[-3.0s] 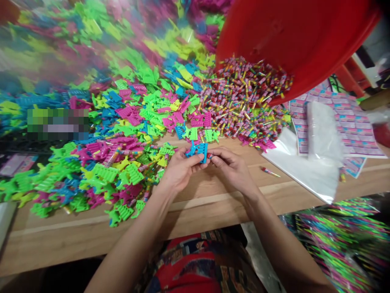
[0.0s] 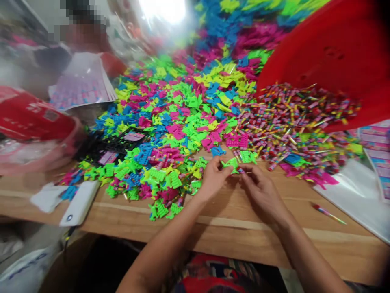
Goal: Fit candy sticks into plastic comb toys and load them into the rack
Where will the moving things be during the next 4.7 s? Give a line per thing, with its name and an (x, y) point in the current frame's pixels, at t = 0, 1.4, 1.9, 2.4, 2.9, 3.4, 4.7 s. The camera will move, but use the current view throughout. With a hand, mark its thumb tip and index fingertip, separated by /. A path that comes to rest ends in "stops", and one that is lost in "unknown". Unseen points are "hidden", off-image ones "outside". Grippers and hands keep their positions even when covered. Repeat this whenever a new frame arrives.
green plastic comb toy: (231, 165) (222, 174) hidden hidden hidden hidden hidden
pink plastic comb toy: hidden (231, 166) (231, 166) (233, 165) (232, 172) (231, 172) (227, 175)
wrapped candy stick: (243, 171) (233, 180) hidden hidden hidden hidden hidden
left hand: (233, 167)/(229, 164) (233, 179)/(226, 176) (186, 151)/(179, 140) (235, 169)/(234, 168) (243, 175)/(233, 168) (243, 175)/(232, 170) (241, 177)/(232, 176)
right hand: (241, 173)/(236, 167) (234, 181)/(226, 179) (273, 167)/(265, 169) (258, 176)/(253, 175) (244, 176)/(239, 171) (245, 177)/(240, 173) (244, 181)/(239, 184)

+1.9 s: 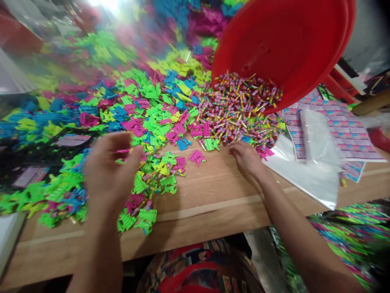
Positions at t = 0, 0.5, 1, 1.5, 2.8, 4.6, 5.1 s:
pink plastic comb toy: (197, 157) (199, 155) (196, 162) (195, 163) (193, 166) (158, 160) (97, 169)
wrapped candy stick: hidden hidden (209, 162) (206, 165) (205, 169) (184, 163) hidden
left hand: (140, 149)/(130, 138) (201, 158)/(200, 158) (205, 163)/(197, 159) (204, 163)/(196, 160) (204, 165)/(196, 166) (173, 160)/(167, 158) (192, 146)/(192, 145)
right hand: (231, 150)/(226, 153) (221, 161)/(217, 160) (208, 164)/(203, 160) (207, 165)/(203, 162) (207, 169)/(203, 173) (209, 170)/(206, 165) (218, 140)/(211, 138)

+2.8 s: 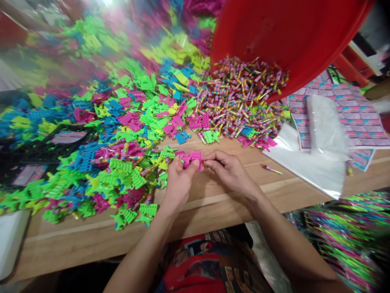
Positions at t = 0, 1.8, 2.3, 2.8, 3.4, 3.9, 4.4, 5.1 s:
pink plastic comb toy: (192, 160) (155, 154) (93, 165) stops
green plastic comb toy: (211, 137) (211, 137) (211, 137) (206, 137) (200, 138) (192, 139) (156, 159) (166, 156)
wrapped candy stick: (204, 162) (181, 156) hidden hidden hidden hidden hidden hidden
wrapped candy stick: hidden hidden hidden hidden hidden (205, 142) (174, 161) (184, 158)
left hand: (203, 158)/(195, 160) (169, 154)/(163, 152) (189, 139)/(190, 137) (211, 145)/(211, 130) (202, 146)/(205, 135) (193, 140)/(189, 143) (169, 162)/(165, 160) (177, 157)/(172, 157)
right hand: (206, 162)/(202, 166) (209, 163)/(205, 158) (218, 132)/(211, 130) (213, 132)/(211, 134) (207, 134)/(202, 131) (207, 143)/(200, 139) (173, 165)/(172, 159) (184, 160)/(179, 156)

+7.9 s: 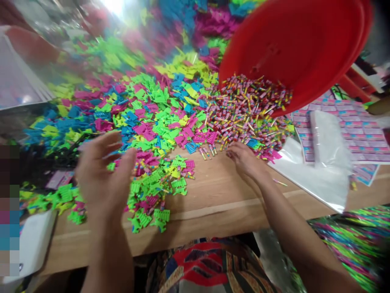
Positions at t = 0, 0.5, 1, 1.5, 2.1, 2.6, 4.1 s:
blue plastic comb toy: (191, 147) (193, 149) (196, 151) (188, 159) (193, 164) (193, 164) (190, 170)
wrapped candy stick: hidden hidden (206, 160) (201, 164) (204, 166) (205, 170) hidden
left hand: (140, 152)/(124, 134) (195, 151)/(193, 142) (195, 155)/(195, 152) (198, 162)/(192, 161) (201, 166)/(195, 163) (203, 169)/(195, 162) (197, 174)/(194, 168)
right hand: (230, 154)/(224, 155) (227, 164)/(225, 165) (207, 165)/(204, 160) (202, 166)/(197, 163) (203, 169)/(203, 165) (205, 171)/(205, 170) (203, 176)/(197, 178)

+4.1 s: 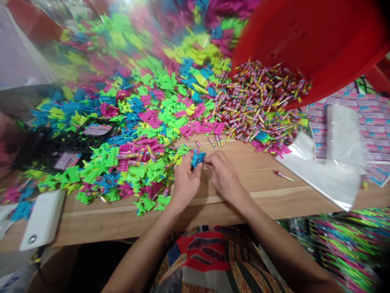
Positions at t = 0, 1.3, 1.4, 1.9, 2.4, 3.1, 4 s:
blue plastic comb toy: (197, 159) (193, 160) (194, 160) (192, 160) (103, 128) hidden hidden
wrapped candy stick: hidden (199, 147) (199, 147) (199, 147) (199, 147) hidden (219, 150)
left hand: (204, 163)/(201, 157) (201, 161)/(196, 158) (200, 161)/(195, 158) (202, 160)/(195, 161) (141, 144)/(110, 117) (196, 127)/(194, 122) (211, 142)/(210, 144)
right hand: (210, 165)/(204, 167) (204, 163)/(204, 161) (205, 163)/(205, 161) (203, 163)/(201, 166) (207, 145)/(203, 145) (205, 149)/(199, 148) (215, 150)/(209, 147)

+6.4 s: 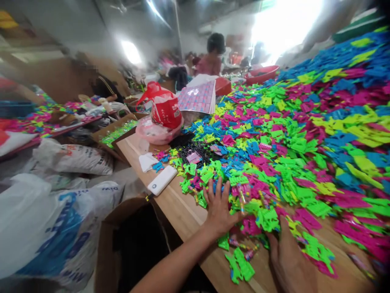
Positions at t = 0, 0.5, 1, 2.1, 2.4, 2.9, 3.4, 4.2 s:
pink plastic comb toy: hidden hidden hidden (277, 263) (277, 273) (246, 260) (251, 289) (221, 290)
black plastic rack: hidden hidden (197, 156) outside outside outside outside outside
left hand: (249, 215)/(229, 182) (213, 162)/(210, 157) (199, 145)/(197, 145) (199, 284)/outside outside/(225, 289) outside/(234, 291) (222, 290)/(225, 266) (221, 288)/(224, 260)
right hand: (268, 231)/(277, 212) (281, 227)/(282, 211) (301, 241)/(316, 224) (258, 282)/(258, 275) outside/(258, 290) (244, 291)/(242, 281) (232, 283)/(236, 279) (221, 289)/(215, 290)

